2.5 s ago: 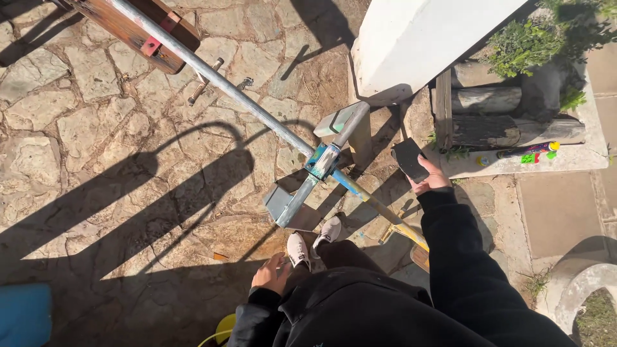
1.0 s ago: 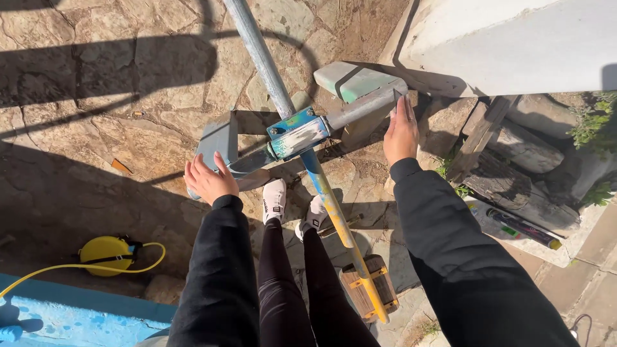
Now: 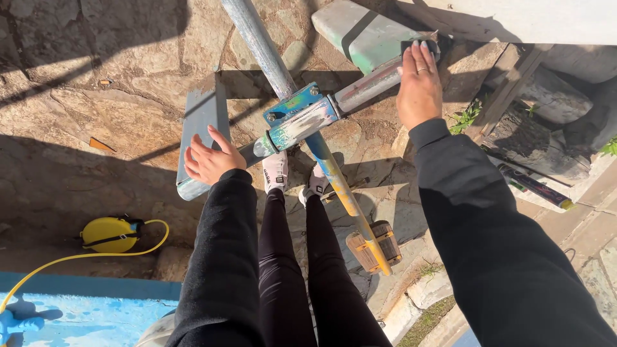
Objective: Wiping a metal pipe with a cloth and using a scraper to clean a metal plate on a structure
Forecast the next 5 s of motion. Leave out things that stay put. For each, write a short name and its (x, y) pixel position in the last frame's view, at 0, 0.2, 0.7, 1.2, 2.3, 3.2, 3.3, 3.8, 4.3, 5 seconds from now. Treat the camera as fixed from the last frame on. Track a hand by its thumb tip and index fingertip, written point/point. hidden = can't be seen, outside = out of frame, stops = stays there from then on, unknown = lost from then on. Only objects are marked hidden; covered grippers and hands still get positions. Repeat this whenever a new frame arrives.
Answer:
dark sanding sponge: (419, 49) (394, 60) (348, 89) (346, 90) (357, 87) (373, 71) (346, 92) (346, 90) (404, 61) (349, 91)
right hand: (405, 75)/(408, 49) (383, 83)/(378, 64) (346, 114)/(337, 91) (344, 112)/(339, 92) (365, 104)/(357, 80) (362, 99)/(352, 81) (349, 104)/(340, 87) (350, 112)/(335, 94) (391, 80)/(390, 63) (350, 110)/(351, 88)

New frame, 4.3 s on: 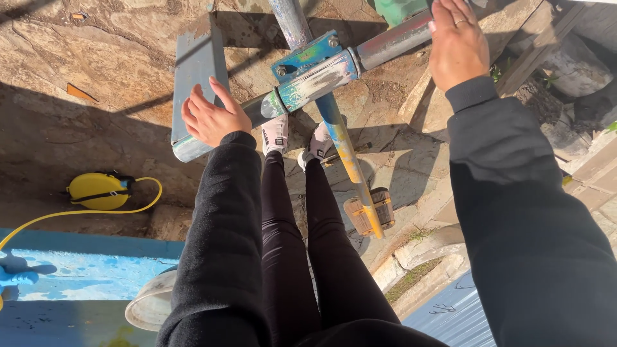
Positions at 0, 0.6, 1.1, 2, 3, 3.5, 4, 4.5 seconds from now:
dark sanding sponge: (447, 4) (376, 38) (427, 19) hidden hidden (417, 16) (395, 27) (373, 38)
right hand: (428, 28)/(429, 5) (374, 62)/(379, 34) (413, 47)/(421, 22) unknown

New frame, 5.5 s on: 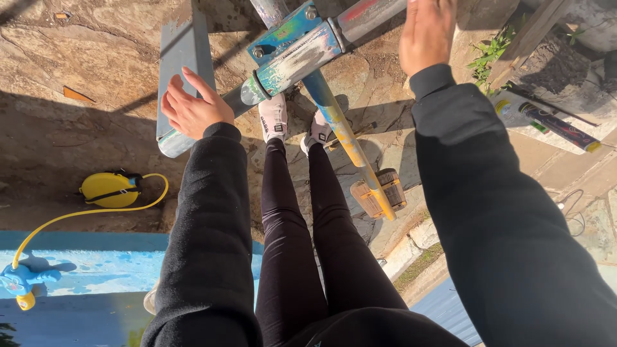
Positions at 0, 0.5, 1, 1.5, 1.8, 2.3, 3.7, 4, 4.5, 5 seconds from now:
dark sanding sponge: (357, 10) (360, 13) outside outside outside (354, 4) outside outside outside hidden

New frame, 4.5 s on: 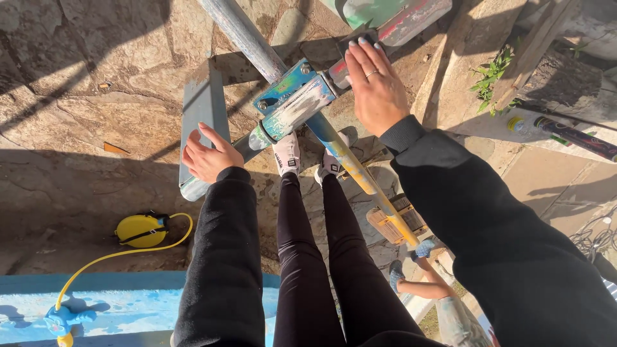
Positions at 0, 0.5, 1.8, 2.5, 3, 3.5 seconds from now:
dark sanding sponge: (360, 45) hidden (340, 61) (337, 64) (329, 68) hidden
right hand: (353, 78)/(347, 54) (441, 14)/outside (343, 94)/(326, 67) (345, 96)/(330, 72) (328, 83)/(333, 78) (320, 71)/(348, 81)

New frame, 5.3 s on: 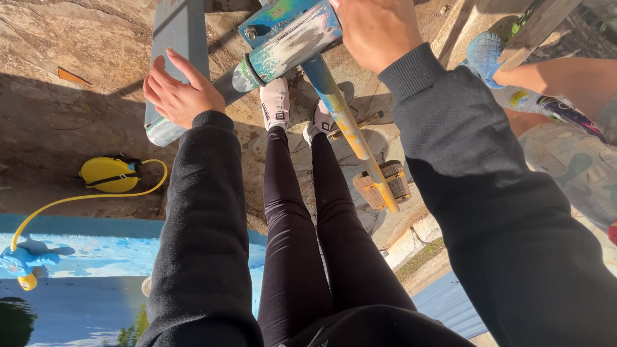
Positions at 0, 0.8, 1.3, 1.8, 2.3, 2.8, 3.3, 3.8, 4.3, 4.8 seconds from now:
left hand: (171, 54)/(164, 56) (170, 54)/(162, 58) (171, 54)/(164, 57) (172, 53)/(165, 57) (171, 55)/(168, 59) (174, 44)/(172, 56) (171, 27)/(159, 35) unknown
right hand: outside/(351, 2) outside outside unknown

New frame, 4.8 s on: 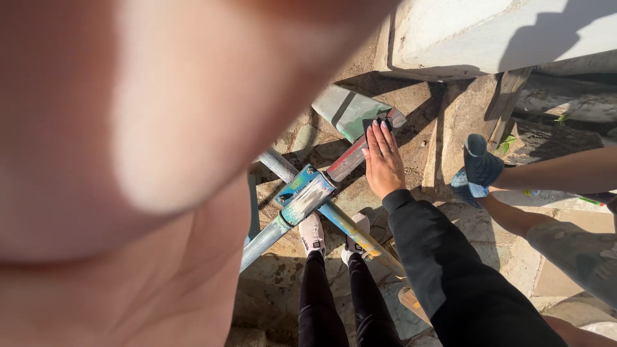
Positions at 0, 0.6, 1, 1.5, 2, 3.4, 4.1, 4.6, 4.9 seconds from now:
dark sanding sponge: (377, 127) (360, 137) (348, 148) (378, 119) (373, 125) (389, 108) (399, 104) (340, 160) (343, 155)
left hand: (238, 190)/(209, 99) (287, 251)/(249, 204) (268, 243)/(255, 215) (263, 236)/(254, 219) (260, 232)/(259, 224) (265, 244)/(265, 231) (264, 231)/(267, 223) (265, 229)/(268, 223) (268, 245)/(269, 228)
right hand: (366, 148)/(373, 127) (354, 157)/(358, 138) (342, 160)/(348, 146) (361, 143)/(367, 128) (357, 151)/(364, 131) (367, 135)/(370, 119) (376, 128)/(380, 113) (336, 174)/(337, 160) (339, 166)/(339, 151)

